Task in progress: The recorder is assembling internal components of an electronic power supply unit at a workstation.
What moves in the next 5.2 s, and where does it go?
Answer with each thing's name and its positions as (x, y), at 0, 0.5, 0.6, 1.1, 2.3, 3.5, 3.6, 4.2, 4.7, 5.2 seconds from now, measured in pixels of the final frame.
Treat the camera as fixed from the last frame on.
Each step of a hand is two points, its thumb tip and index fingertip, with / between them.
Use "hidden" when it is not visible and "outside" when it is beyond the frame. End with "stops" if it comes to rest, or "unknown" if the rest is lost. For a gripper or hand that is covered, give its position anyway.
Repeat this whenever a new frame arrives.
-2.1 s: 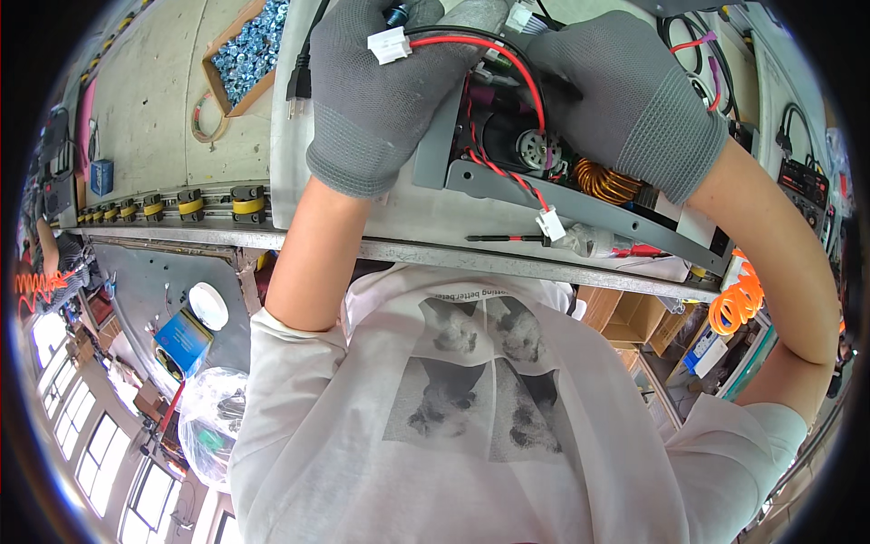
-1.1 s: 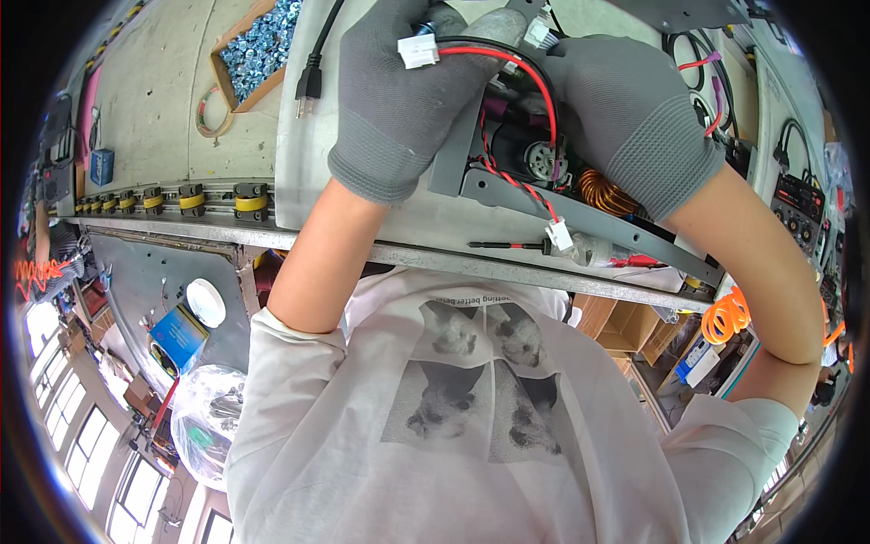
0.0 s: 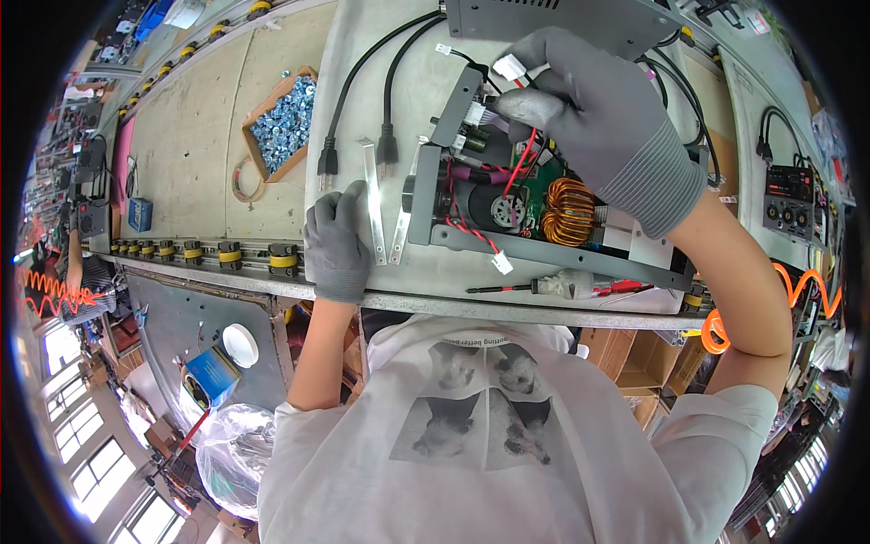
pair of small blue-silver bolts: (355, 182) (339, 214) (335, 220) (335, 220) (335, 220) hidden hidden hidden hidden hidden
left hand: (346, 228)/(357, 185) (338, 204)/(339, 175) (357, 191)/(344, 155) (433, 183)/(413, 113) (435, 193)/(407, 124) (435, 191)/(320, 131) (421, 194)/(311, 137) (476, 192)/(447, 162) (507, 120)/(515, 75) (502, 139)/(472, 96)
right hand: (515, 98)/(508, 87) (507, 144)/(514, 130) (508, 152)/(516, 139) (496, 155)/(501, 149) (498, 159)/(507, 152) (471, 192)/(485, 181) (465, 200)/(489, 193) (497, 101)/(503, 85) (501, 127)/(505, 103) (506, 57)/(492, 108)

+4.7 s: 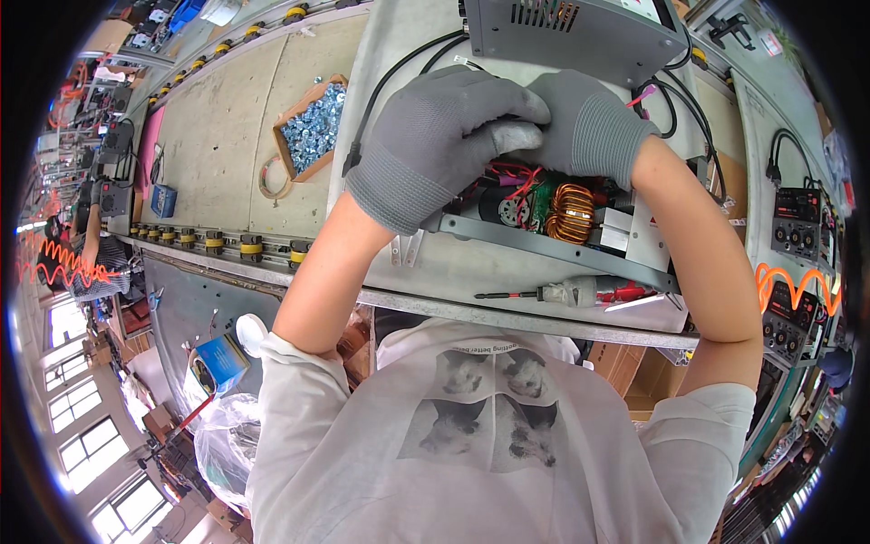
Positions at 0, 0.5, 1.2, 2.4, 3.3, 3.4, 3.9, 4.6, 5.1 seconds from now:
left hand: (521, 133)/(529, 94) (516, 151)/(491, 112) (518, 118)/(499, 114) (478, 103)/(468, 66) (471, 96)/(470, 59) (469, 92)/(463, 56) (517, 138)/(477, 59) (512, 189)/(473, 161) (501, 200)/(483, 190)
right hand: (517, 142)/(522, 120) (519, 77)/(507, 123) (492, 160)/(507, 148) (528, 115)/(538, 119) (516, 109)/(523, 111) (529, 113)/(532, 106) (457, 121)/(447, 79) (611, 141)/(588, 135) (554, 140)/(540, 123)

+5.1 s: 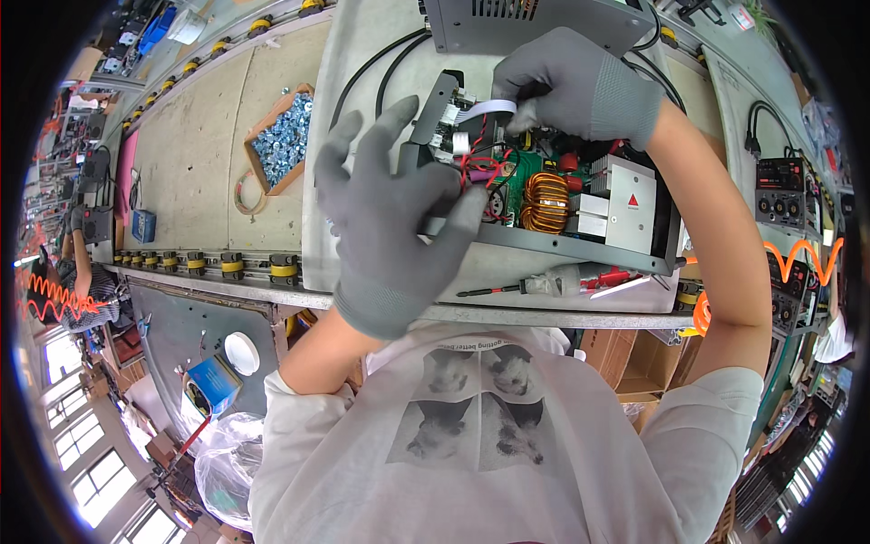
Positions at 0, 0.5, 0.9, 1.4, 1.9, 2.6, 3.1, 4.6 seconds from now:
left hand: (467, 197)/(447, 188) (443, 205)/(427, 200) (426, 205)/(414, 200) (425, 201)/(409, 200) (425, 200)/(409, 201) (423, 204)/(412, 208) (421, 203)/(415, 203) (463, 200)/(446, 186)
right hand: (518, 129)/(502, 113) (506, 114)/(474, 107) (499, 115)/(438, 106) (503, 117)/(441, 113) (501, 115)/(493, 112) (505, 131)/(482, 126) (508, 125)/(500, 124) (505, 120)/(512, 114)

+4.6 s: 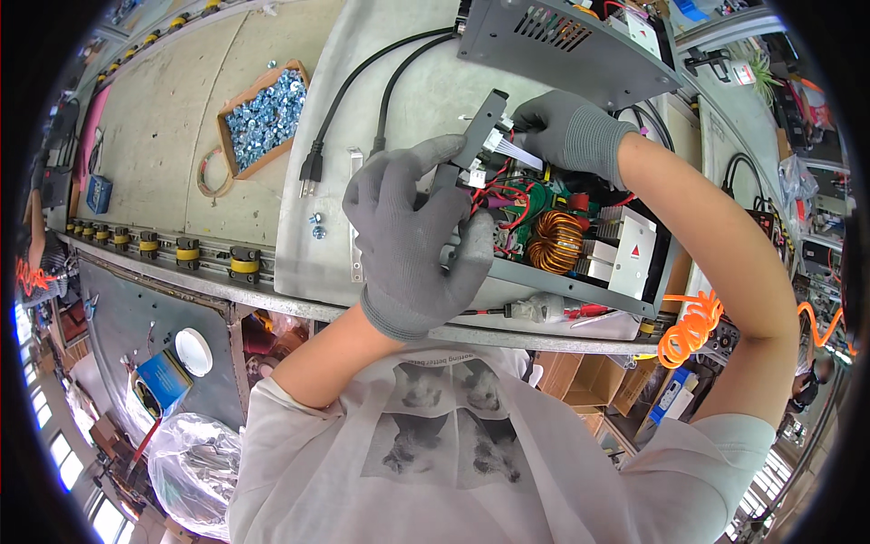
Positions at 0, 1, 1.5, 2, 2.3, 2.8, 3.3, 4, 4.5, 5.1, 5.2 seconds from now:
left hand: (474, 225)/(460, 208) (465, 217)/(451, 213) (458, 216)/(445, 216) (462, 214)/(450, 210) (460, 213)/(445, 210) (462, 217)/(446, 212) (460, 217)/(446, 211) (481, 228)/(459, 180) (479, 231)/(429, 136) (474, 229)/(446, 140) (475, 230)/(447, 140)
right hand: (514, 142)/(518, 135) (518, 123)/(521, 123) (522, 125)/(529, 131) (522, 124)/(530, 107) (523, 121)/(516, 115) (518, 118)/(510, 111) (494, 122)/(473, 84) (474, 205)/(490, 184) (489, 174)/(504, 167) (493, 178)/(494, 163) (493, 179)/(494, 163)

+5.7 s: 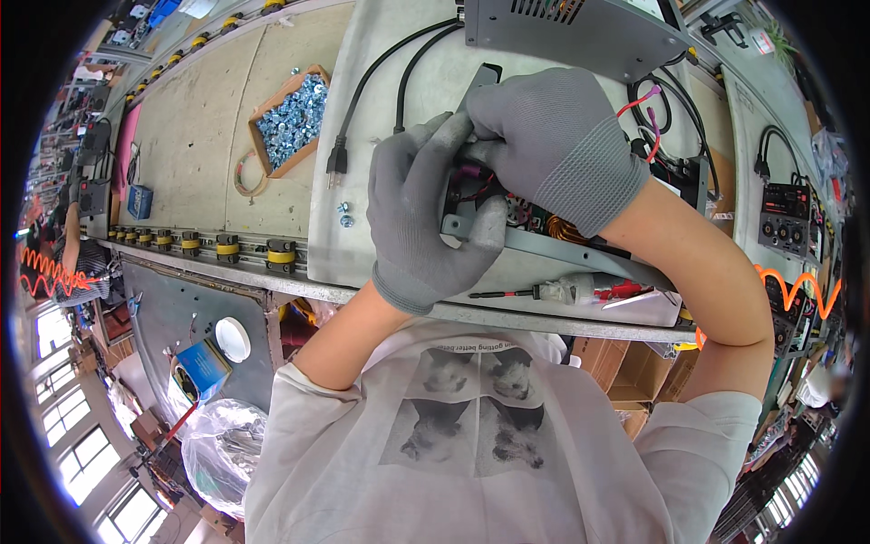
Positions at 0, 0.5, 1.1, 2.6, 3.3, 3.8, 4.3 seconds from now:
open gray power supply unit with warning label: (563, 194) (571, 189) (571, 192) (596, 193) (587, 188) stops
left hand: (485, 202)/(455, 115) (467, 199)/(475, 136) (460, 199)/(473, 133) (642, 149)/(650, 141) (635, 155)/(646, 150) (674, 177)/(682, 162) (635, 151)/(656, 150)
right hand: (488, 145)/(484, 126) (629, 65)/(662, 94) (643, 121)/(656, 129) (694, 191)/(698, 177) (698, 186)/(698, 178) (701, 183)/(703, 172) (679, 199)/(705, 170)

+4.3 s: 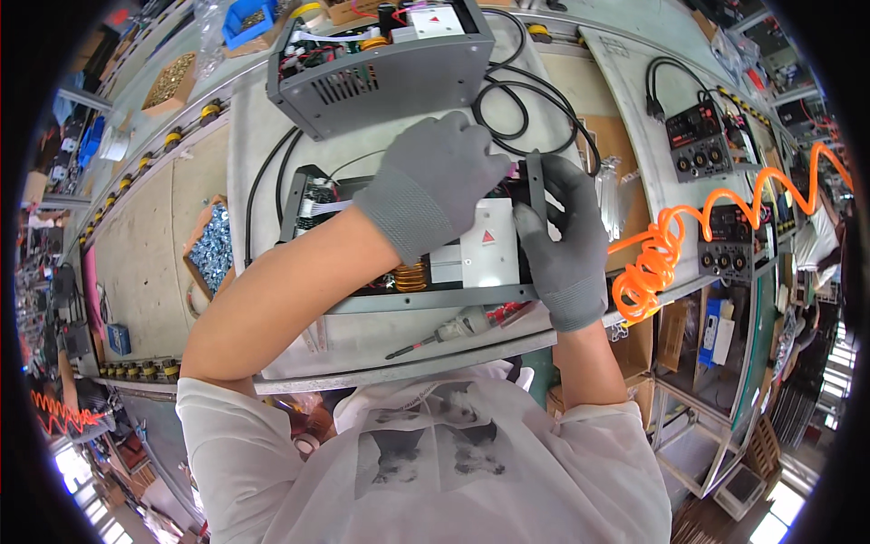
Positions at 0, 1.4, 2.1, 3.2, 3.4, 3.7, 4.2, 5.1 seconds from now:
open gray power supply unit with side vents: (381, 71) (405, 72) (404, 76) (396, 103) stops
left hand: (469, 182)/(493, 168) (376, 46)/(372, 25) (315, 156)/(325, 139) (297, 64)/(288, 58) (295, 75)/(286, 65) (296, 82)/(284, 69) (300, 76)/(288, 64) (364, 38)/(359, 35)
right hand: (527, 207)/(549, 162) (545, 188)/(546, 156) (461, 124)/(464, 104) (476, 59)/(484, 54) (482, 64)/(493, 54) (469, 49)/(449, 6) (443, 80)/(431, 56) (443, 43)/(457, 35)

